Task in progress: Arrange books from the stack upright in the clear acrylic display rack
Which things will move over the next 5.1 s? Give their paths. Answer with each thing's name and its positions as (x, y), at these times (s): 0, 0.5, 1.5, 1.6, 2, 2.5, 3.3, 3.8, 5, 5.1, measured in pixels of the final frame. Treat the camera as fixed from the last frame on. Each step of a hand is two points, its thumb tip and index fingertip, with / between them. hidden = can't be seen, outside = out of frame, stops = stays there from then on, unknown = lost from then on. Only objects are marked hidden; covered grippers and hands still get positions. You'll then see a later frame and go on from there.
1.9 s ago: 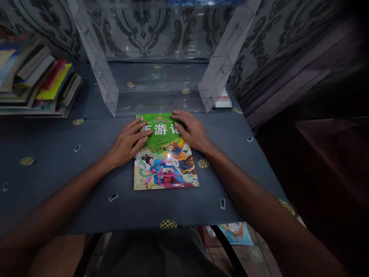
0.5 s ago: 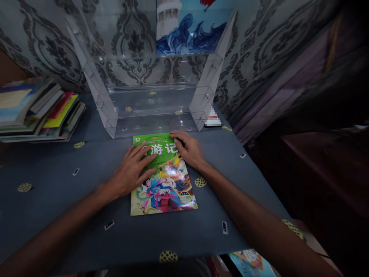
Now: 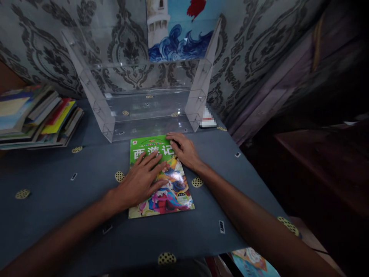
green illustrated Journey to the West book: (160, 175) (160, 175) (160, 175) (160, 175) (160, 175) (160, 175) (160, 175) (152, 185) (85, 196) (84, 195)
left hand: (168, 181)/(167, 164) (187, 231)/(188, 193) (187, 225)/(187, 201) (188, 225)/(187, 201) (182, 221)/(188, 203) (171, 192)/(169, 172) (145, 163)/(145, 151) (144, 162)/(145, 151) (120, 149)/(129, 128) (119, 149)/(129, 128)
right hand: (171, 142)/(162, 140) (171, 142)/(163, 139) (175, 136)/(170, 138) (176, 136)/(171, 138) (178, 132)/(173, 133) (177, 133)/(172, 139) (179, 164)/(178, 156) (175, 158)/(181, 161) (110, 135)/(124, 148) (107, 137)/(123, 148)

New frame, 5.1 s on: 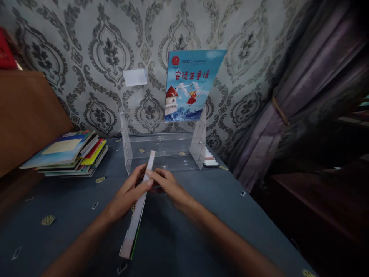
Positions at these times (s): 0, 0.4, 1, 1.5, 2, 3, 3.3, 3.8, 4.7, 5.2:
green illustrated Journey to the West book: (139, 204) (139, 205) (136, 217) (132, 219) (126, 220) (131, 209) stops
left hand: (153, 178)/(153, 164) (151, 178)/(153, 165) (154, 208)/(157, 186) (147, 210)/(149, 187) (143, 203)/(147, 190) (150, 218)/(149, 208) stops
right hand: (143, 169)/(148, 179) (149, 172)/(148, 180) (151, 208)/(146, 199) (151, 211)/(140, 205) (153, 209)/(148, 206) (173, 191)/(165, 180) (174, 190)/(168, 177) (175, 190)/(170, 176) (179, 189)/(173, 176) (180, 189)/(174, 176)

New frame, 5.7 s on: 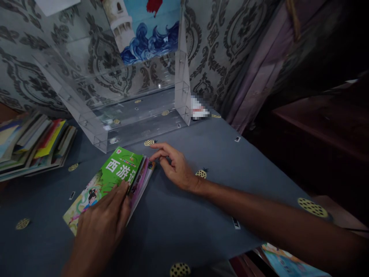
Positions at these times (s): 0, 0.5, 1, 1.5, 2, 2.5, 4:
green illustrated Journey to the West book: (108, 191) (108, 190) (111, 195) (114, 200) (113, 205) (110, 191) (107, 193)
left hand: (127, 199)/(129, 184) (128, 199)/(130, 184) (130, 208)/(132, 190) (87, 217)/(92, 195) (91, 238)/(90, 212) (113, 241)/(106, 206) (101, 230)/(114, 212)
right hand: (161, 158)/(149, 148) (160, 162)/(147, 159) (164, 158)/(151, 157) (146, 179)/(148, 182) (132, 171)/(131, 171) (130, 161)/(125, 158) (132, 195)/(124, 202)

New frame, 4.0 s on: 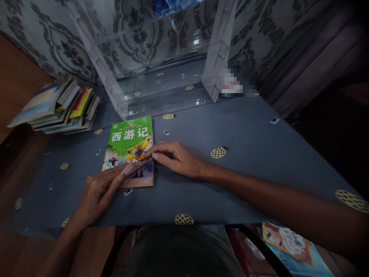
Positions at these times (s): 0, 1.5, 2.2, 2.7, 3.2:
green illustrated Journey to the West book: (129, 152) (129, 158) (129, 158) (134, 153) (151, 132)
left hand: (124, 176)/(134, 167) (118, 135)/(119, 127) (112, 132)/(114, 131) (111, 129)/(113, 126) (101, 73)/(118, 86)
right hand: (151, 154)/(144, 159) (136, 150)/(136, 134) (131, 179)/(132, 152) (150, 142)/(158, 119) (189, 83)/(173, 107)

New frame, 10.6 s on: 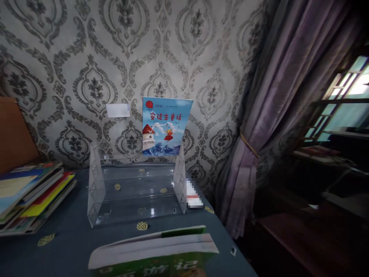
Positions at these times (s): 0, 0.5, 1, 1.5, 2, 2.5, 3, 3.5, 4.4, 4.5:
green illustrated Journey to the West book: hidden hidden (153, 267) (153, 251) (152, 241) (152, 237) (159, 198) (169, 135) (165, 141) (166, 142)

